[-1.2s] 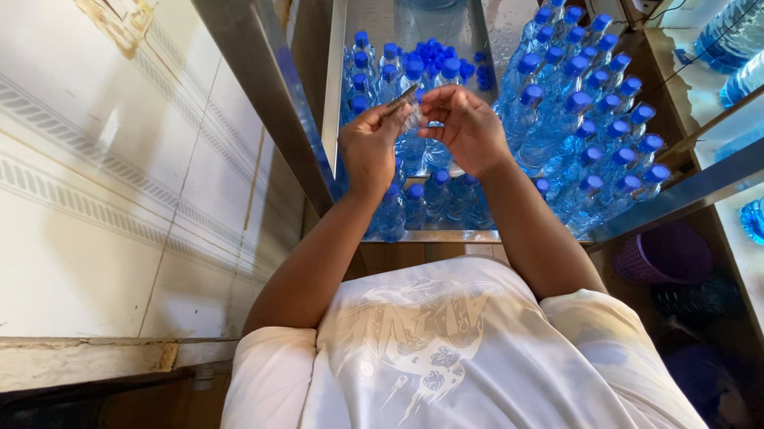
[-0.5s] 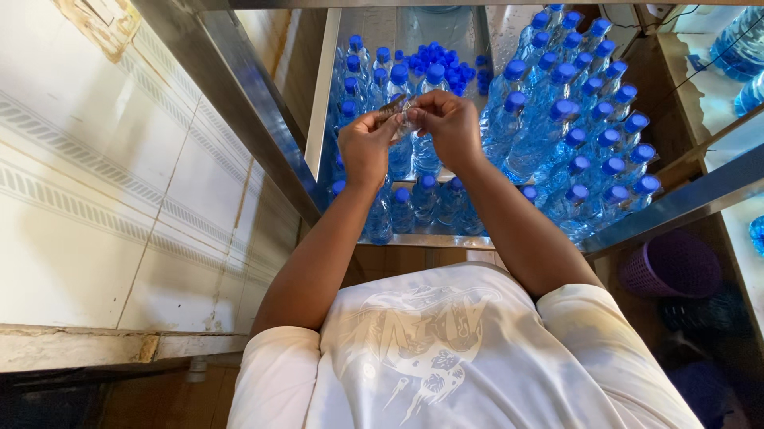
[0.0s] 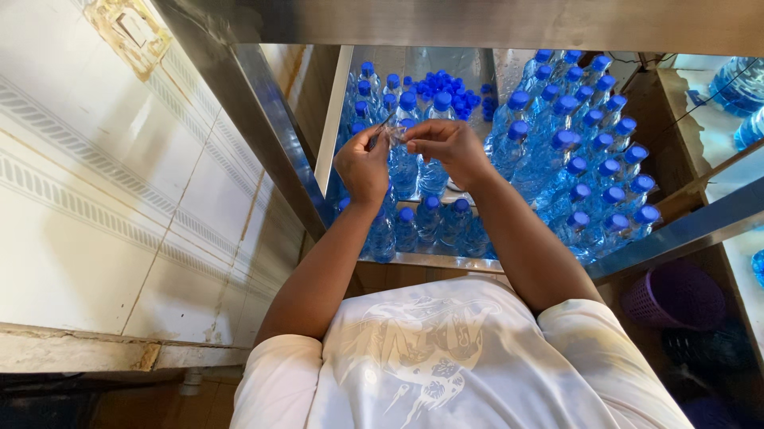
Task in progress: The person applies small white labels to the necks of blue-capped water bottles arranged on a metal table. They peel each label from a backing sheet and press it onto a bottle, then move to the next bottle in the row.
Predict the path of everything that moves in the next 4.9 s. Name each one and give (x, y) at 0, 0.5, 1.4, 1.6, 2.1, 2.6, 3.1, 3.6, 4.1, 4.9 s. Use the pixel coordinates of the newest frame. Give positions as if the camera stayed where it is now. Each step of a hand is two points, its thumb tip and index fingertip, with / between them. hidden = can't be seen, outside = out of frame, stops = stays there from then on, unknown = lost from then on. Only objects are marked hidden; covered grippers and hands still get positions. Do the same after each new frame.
small bunch of labels on backing: (388, 132) (368, 125) (367, 123) (369, 120) (378, 114) (376, 107) (372, 113) (393, 101) (413, 108) (408, 117)
small translucent neck label: (399, 136) (415, 125) hidden hidden hidden hidden hidden hidden hidden hidden
small translucent neck label: hidden hidden hidden hidden (392, 108) (410, 93) hidden hidden hidden hidden
small translucent neck label: hidden hidden hidden hidden hidden hidden hidden (404, 105) (428, 115) (446, 116)
left hand: (389, 135)/(386, 130) (376, 127)/(374, 128) (374, 120)/(372, 122) (377, 120)/(375, 121) (392, 116)/(388, 116) (387, 110)/(384, 108) (375, 110)/(376, 112) (403, 98)/(401, 101) (419, 114)/(418, 108) (416, 116)/(410, 113)
right hand: (408, 151)/(404, 138) (419, 129)/(414, 117) (405, 146)/(392, 131) (399, 148)/(393, 124) (391, 111)/(390, 98) (415, 100)/(410, 87) (396, 90)/(396, 77) (402, 106)/(403, 93) (437, 120)/(435, 110) (443, 116)/(441, 111)

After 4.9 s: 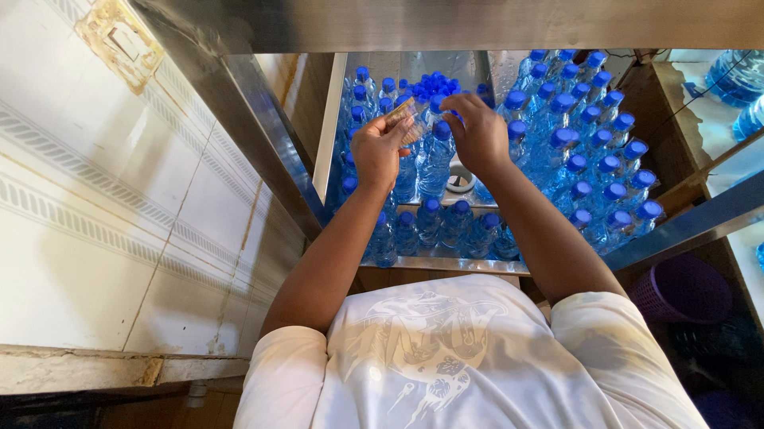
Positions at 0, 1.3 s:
right hand: (440, 118)/(437, 113) (446, 95)/(446, 86)

